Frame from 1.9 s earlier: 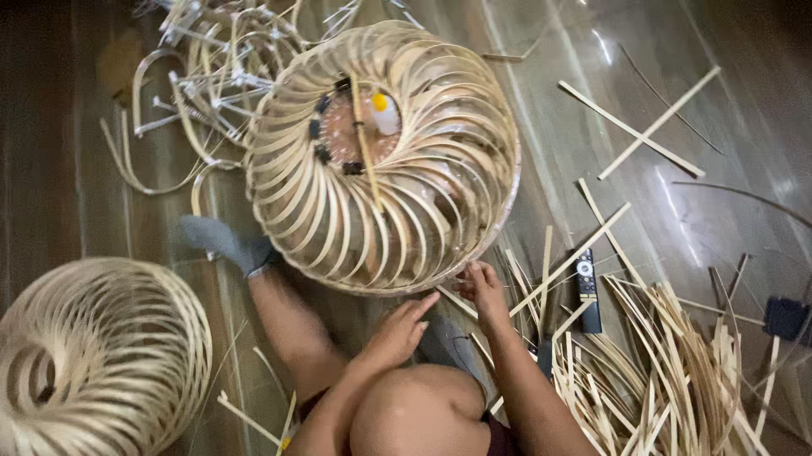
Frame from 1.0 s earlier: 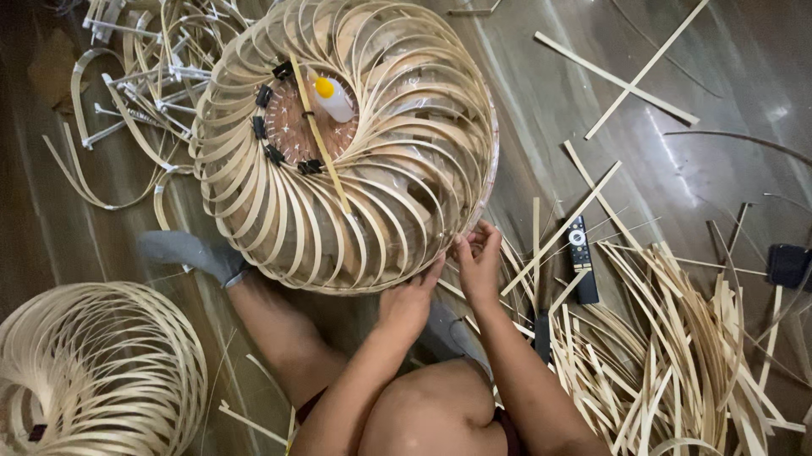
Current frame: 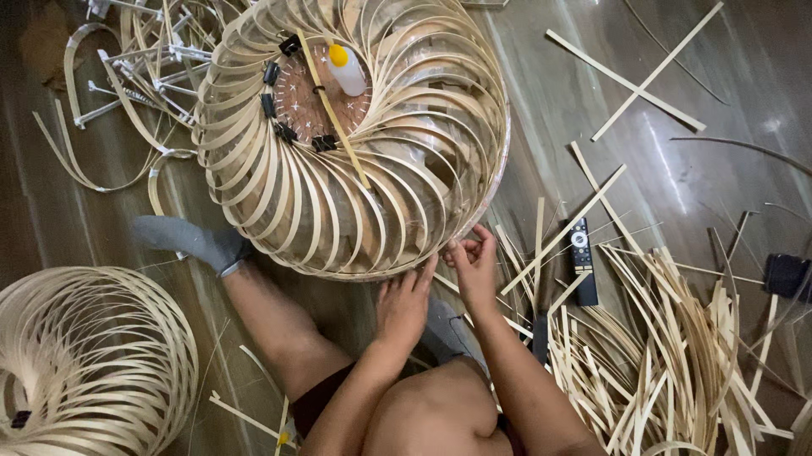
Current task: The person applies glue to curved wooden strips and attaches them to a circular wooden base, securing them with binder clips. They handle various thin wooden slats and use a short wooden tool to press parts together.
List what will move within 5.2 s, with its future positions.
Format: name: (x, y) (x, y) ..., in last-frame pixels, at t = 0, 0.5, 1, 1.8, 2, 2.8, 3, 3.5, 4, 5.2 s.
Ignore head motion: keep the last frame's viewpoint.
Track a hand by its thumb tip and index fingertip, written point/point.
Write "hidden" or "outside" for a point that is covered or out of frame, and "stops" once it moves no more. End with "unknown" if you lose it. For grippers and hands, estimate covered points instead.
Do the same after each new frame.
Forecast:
left hand: (424, 290)/(433, 254) (426, 293)/(429, 255) (419, 284)/(424, 248) (418, 283)/(429, 248) (416, 286)/(429, 250) (411, 288)/(406, 254) (405, 289)/(408, 254) (421, 285)/(416, 248) (417, 286)/(421, 249) (398, 285)/(398, 252)
right hand: (451, 242)/(470, 226) (453, 240)/(469, 226) (460, 232)/(474, 219) (450, 234)/(455, 233) (449, 234)/(452, 235) (435, 242)/(442, 243) (439, 241)/(447, 240) (459, 230)/(464, 231) (443, 237)/(455, 234) (417, 252)/(419, 247)

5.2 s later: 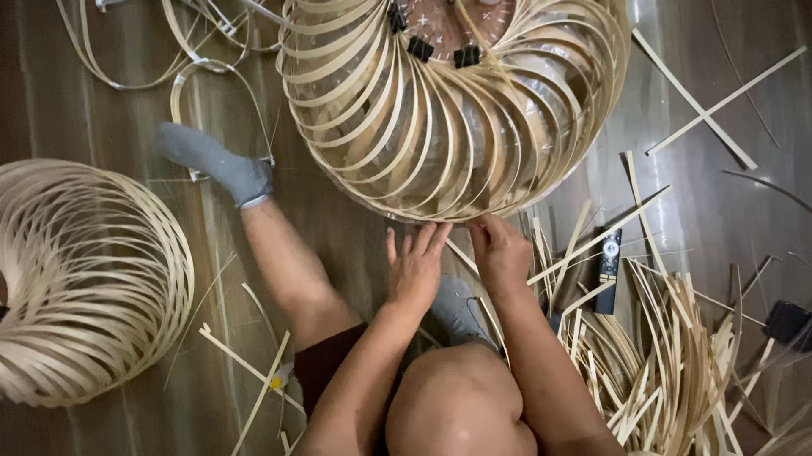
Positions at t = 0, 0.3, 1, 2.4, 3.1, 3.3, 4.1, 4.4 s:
left hand: (435, 253)/(446, 219) (429, 253)/(445, 215) (431, 251)/(429, 217) (411, 238)/(412, 197) (410, 231)/(412, 194) (411, 233)/(413, 195) (397, 223)/(395, 184) (389, 217)/(387, 179)
right hand: (471, 224)/(475, 219) (477, 220)/(481, 215) (471, 224)/(476, 212) (450, 231)/(437, 204) (443, 230)/(426, 201) (443, 228)/(420, 202) (423, 237)/(392, 207) (414, 242)/(380, 208)

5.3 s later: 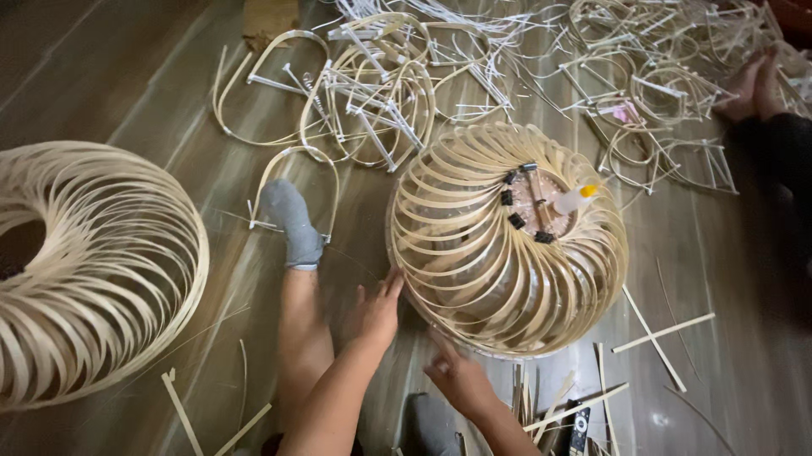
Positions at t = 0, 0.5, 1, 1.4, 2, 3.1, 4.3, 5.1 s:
white glue bottle with yellow nozzle: (572, 200) (572, 200) (572, 200) (572, 200) (572, 200) (630, 270) (551, 371) (550, 373)
left hand: (383, 308)/(396, 276) (381, 301)/(394, 274) (385, 332)/(392, 306) (392, 346)/(411, 320) (384, 349)/(398, 317) (329, 333)/(327, 316) unknown
right hand: (428, 373)/(434, 330) (485, 403)/(491, 382) (512, 455)/(514, 455) outside (567, 424)/(564, 418) (608, 266)/(614, 261) (550, 367)/(552, 366) (550, 369)/(548, 369)

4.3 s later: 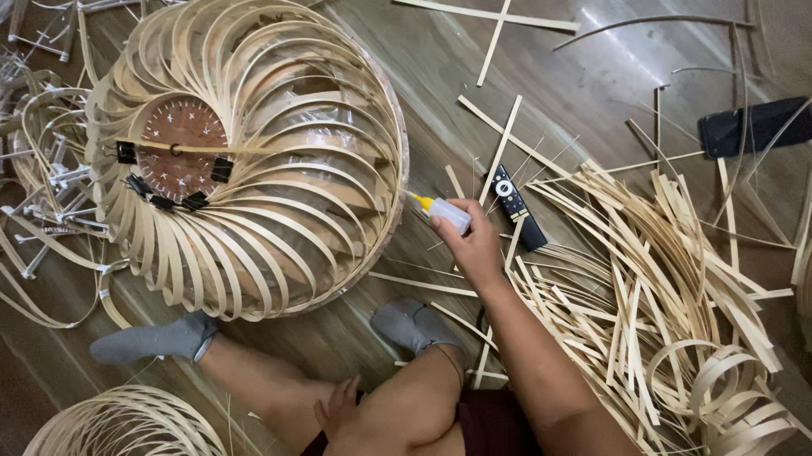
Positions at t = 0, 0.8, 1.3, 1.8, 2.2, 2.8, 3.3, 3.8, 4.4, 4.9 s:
white glue bottle with yellow nozzle: (445, 214) (450, 214) (452, 230) (446, 231) (445, 246) (462, 236) (460, 243) (439, 264) (421, 279) (406, 288)
right hand: (434, 219)/(447, 204) (438, 218)/(450, 207) (441, 233)/(452, 222) (436, 235)/(445, 222) (433, 251)/(441, 239) (449, 238)/(459, 226) (447, 246)/(457, 236) (429, 271)/(439, 257) (410, 287)/(419, 271) (399, 295)/(406, 277)

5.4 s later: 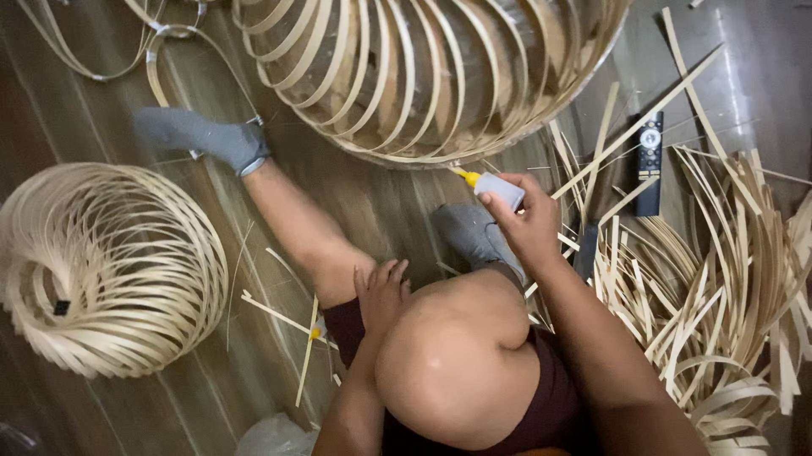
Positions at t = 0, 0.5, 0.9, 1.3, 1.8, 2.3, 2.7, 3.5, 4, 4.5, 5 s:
spiral wooden strip frame on round base with binder clips: (429, 35) (429, 35) (429, 35) (429, 35) (429, 35) (429, 35) (429, 35) (402, 7) (352, 25) outside outside
white glue bottle with yellow nozzle: (496, 190) (476, 187) (456, 187) (450, 182) (508, 217) (578, 186) stops
left hand: (406, 283)/(403, 263) (410, 286)/(405, 266) (413, 286)/(407, 265) (416, 289)/(409, 267) (418, 242)/(414, 222) (425, 262)/(421, 244) (369, 164)/(374, 154) (465, 205)/(472, 182) (383, 213)/(383, 197) (470, 216)/(477, 173) (486, 196)/(503, 150)
right hand: (483, 196)/(497, 179) (465, 193)/(476, 175) (451, 201)/(455, 178) (445, 194)/(449, 172) (503, 228)/(499, 215) (573, 194)/(587, 168) (522, 205)/(535, 170) (626, 48)/(613, 45) (531, 151)/(547, 123) (541, 137)/(560, 105) (525, 138)/(527, 137)

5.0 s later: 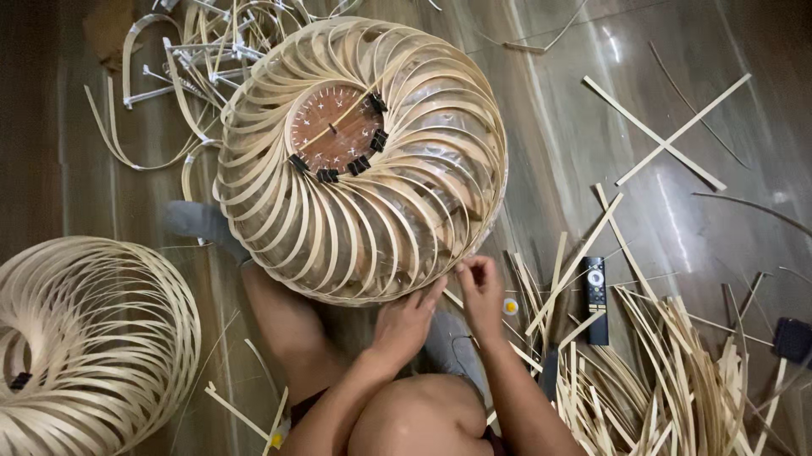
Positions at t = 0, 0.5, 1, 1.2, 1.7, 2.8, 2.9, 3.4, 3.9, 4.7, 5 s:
spiral wooden strip frame on round base with binder clips: (362, 162) (384, 158) (354, 178) stops
left hand: (430, 307)/(442, 273) (438, 303)/(453, 264) (453, 307)/(460, 267) (462, 306)/(465, 265) (461, 308)/(464, 265) (442, 304)/(450, 266) (441, 310)/(450, 270) (428, 314)/(429, 275) (424, 307)/(428, 272) (428, 314)/(438, 280) (424, 311)/(432, 273)
right hand: (460, 266)/(462, 266) (465, 254)/(468, 259) (488, 246)/(485, 248) (490, 248)/(487, 250) (482, 251)/(482, 252) (472, 261)/(475, 262) (471, 260)/(475, 262) (454, 266)/(457, 268) (451, 273)/(453, 273) (463, 264)/(466, 265) (452, 266)/(457, 270)

